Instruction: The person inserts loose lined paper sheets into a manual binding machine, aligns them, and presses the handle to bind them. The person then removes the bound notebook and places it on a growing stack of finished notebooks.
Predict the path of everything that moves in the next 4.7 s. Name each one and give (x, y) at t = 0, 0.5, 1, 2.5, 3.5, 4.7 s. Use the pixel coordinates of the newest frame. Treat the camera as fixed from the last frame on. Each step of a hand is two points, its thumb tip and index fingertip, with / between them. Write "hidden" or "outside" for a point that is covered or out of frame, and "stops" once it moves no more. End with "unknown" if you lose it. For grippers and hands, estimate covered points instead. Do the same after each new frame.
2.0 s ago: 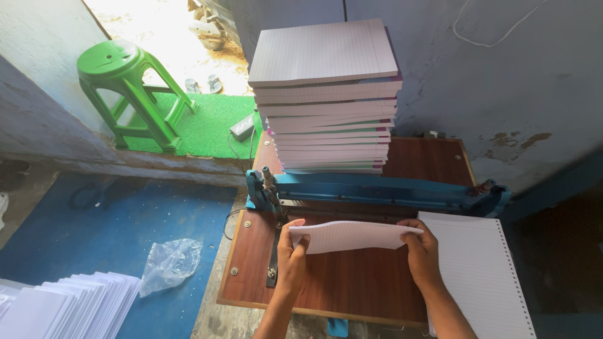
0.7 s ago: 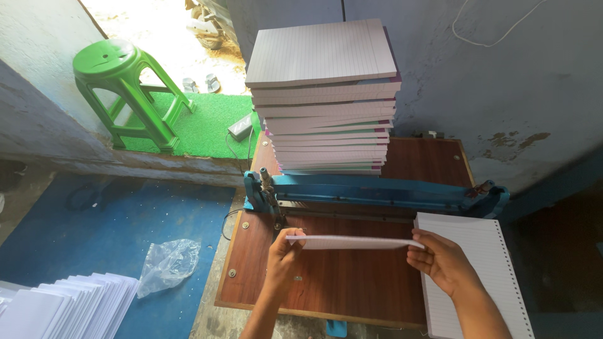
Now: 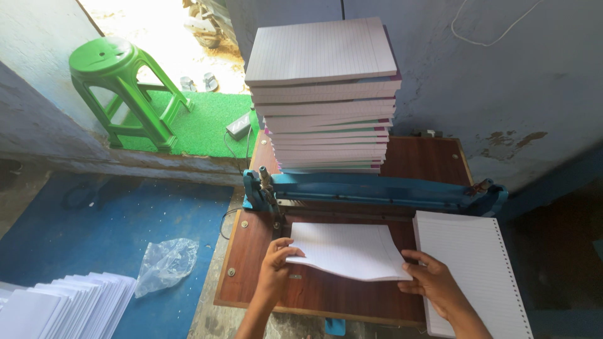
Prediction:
sheaf of lined paper: (346, 250) (343, 246) (340, 241) (333, 239) stops
left hand: (290, 270)/(302, 256) (296, 266)/(303, 252) (293, 258)/(288, 235) (303, 262)/(305, 261) stops
right hand: (404, 264)/(402, 254) (396, 265)/(399, 261) (392, 260)/(395, 256) (378, 247)/(380, 242) (367, 276)/(383, 249) (363, 275)/(377, 247)

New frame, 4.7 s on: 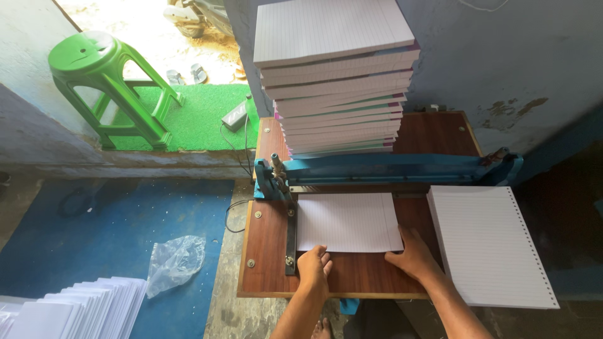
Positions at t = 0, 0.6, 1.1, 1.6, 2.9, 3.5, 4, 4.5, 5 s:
sheaf of lined paper: (348, 222) (348, 223) (347, 221) (349, 222) (379, 224) (435, 198) (488, 231) (506, 240) (515, 237)
left hand: (322, 247)/(323, 247) (323, 247)/(324, 248) (322, 246)/(324, 247) (319, 247)/(320, 250) (377, 248)/(384, 230) (419, 187)/(417, 179) (462, 218)/(451, 212) (485, 229)/(469, 221) (487, 227)/(477, 216)
right hand: (387, 255)/(397, 226) (388, 255)/(400, 227) (387, 253)/(398, 223) (387, 252)/(399, 224) (436, 220)/(427, 225) (464, 209)/(455, 196) (525, 231)/(521, 221) (537, 240)/(544, 232) (541, 236)/(548, 228)

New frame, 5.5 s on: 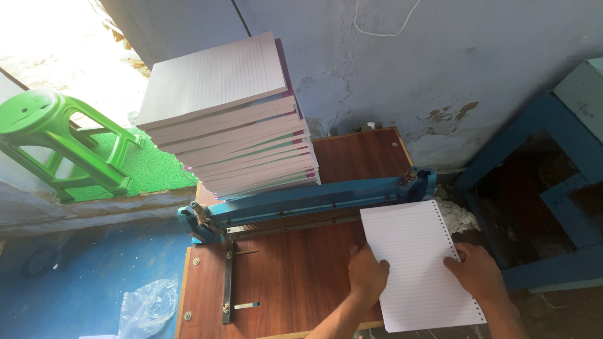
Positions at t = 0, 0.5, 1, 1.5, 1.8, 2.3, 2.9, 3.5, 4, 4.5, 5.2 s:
sheaf of lined paper: (213, 78) (213, 78) (213, 78) (213, 78) (213, 78) (213, 78) (214, 77) (210, 71) (213, 73) (211, 53) (243, 127)
left hand: (383, 263)/(370, 247) (346, 230)/(341, 237) (246, 162)/(248, 153) (196, 115)/(194, 102) (208, 107)/(208, 95) (208, 101)/(208, 102) (221, 99)/(213, 91) (210, 83)/(210, 81) (179, 97)/(183, 92) (102, 84)/(97, 79) (80, 136)/(72, 114)
right hand: (446, 261)/(456, 248) (434, 234)/(444, 223) (333, 168)/(336, 156) (252, 104)/(255, 93) (243, 100)/(242, 91) (247, 96)/(248, 89) (240, 87)/(243, 84) (254, 66)/(243, 49) (242, 53)/(243, 51) (237, 28)/(237, 18) (275, 91)/(288, 88)

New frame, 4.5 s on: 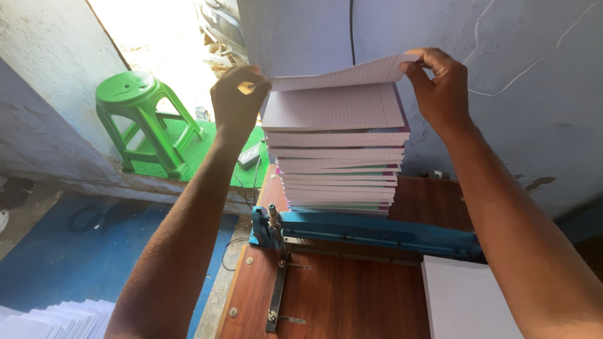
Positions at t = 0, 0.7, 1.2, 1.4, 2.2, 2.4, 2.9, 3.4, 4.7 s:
sheaf of lined paper: (339, 75) (365, 149) (348, 279) (347, 293) (346, 296) (346, 295) (345, 294) (346, 296) (335, 288)
left hand: (268, 84)/(263, 79) (271, 126)/(266, 106) (291, 275)/(294, 268) (292, 288)/(296, 284) (291, 292)/(293, 286) (292, 290)/(294, 286) (290, 292)/(294, 289) (294, 286)/(295, 285) (285, 312)/(285, 291)
right hand: (404, 63)/(404, 55) (476, 130)/(476, 129) (412, 283)/(406, 281) (408, 298)/(402, 295) (402, 298)/(395, 293) (404, 296)/(396, 291) (413, 296)/(407, 286) (420, 300)/(413, 298) (385, 320)/(389, 312)

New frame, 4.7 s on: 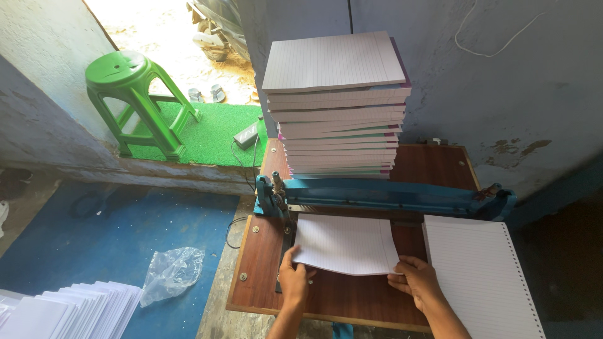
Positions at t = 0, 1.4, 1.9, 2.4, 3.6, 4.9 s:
left hand: (300, 265)/(299, 247) (314, 263)/(312, 266) (310, 264)/(311, 266) (311, 265)/(311, 267) (310, 267)/(314, 267) (325, 283)/(320, 272)
right hand: (395, 266)/(398, 261) (388, 257)/(394, 251) (372, 276)/(376, 256) (372, 273)/(373, 260) (370, 272)/(371, 258) (386, 270)/(403, 259)

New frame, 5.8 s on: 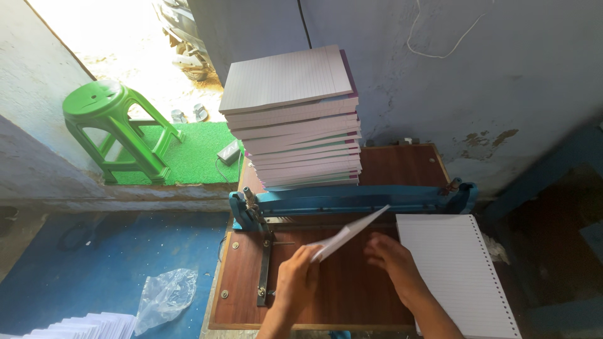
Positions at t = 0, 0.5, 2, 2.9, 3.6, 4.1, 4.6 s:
sheaf of lined paper: (347, 234) (353, 237) (460, 267) (463, 266) (448, 257) stops
left hand: (317, 259)/(320, 246) (325, 238)/(329, 232) (435, 260)/(419, 251) (429, 258)/(413, 249) (366, 172)/(366, 165) (308, 96)/(306, 84) (295, 91)/(300, 84)
right hand: (378, 239)/(372, 239) (394, 239)/(390, 232) (490, 261)/(495, 253) (491, 261)/(498, 250) (439, 172)/(443, 163) (371, 104)/(373, 95) (335, 87)/(337, 82)

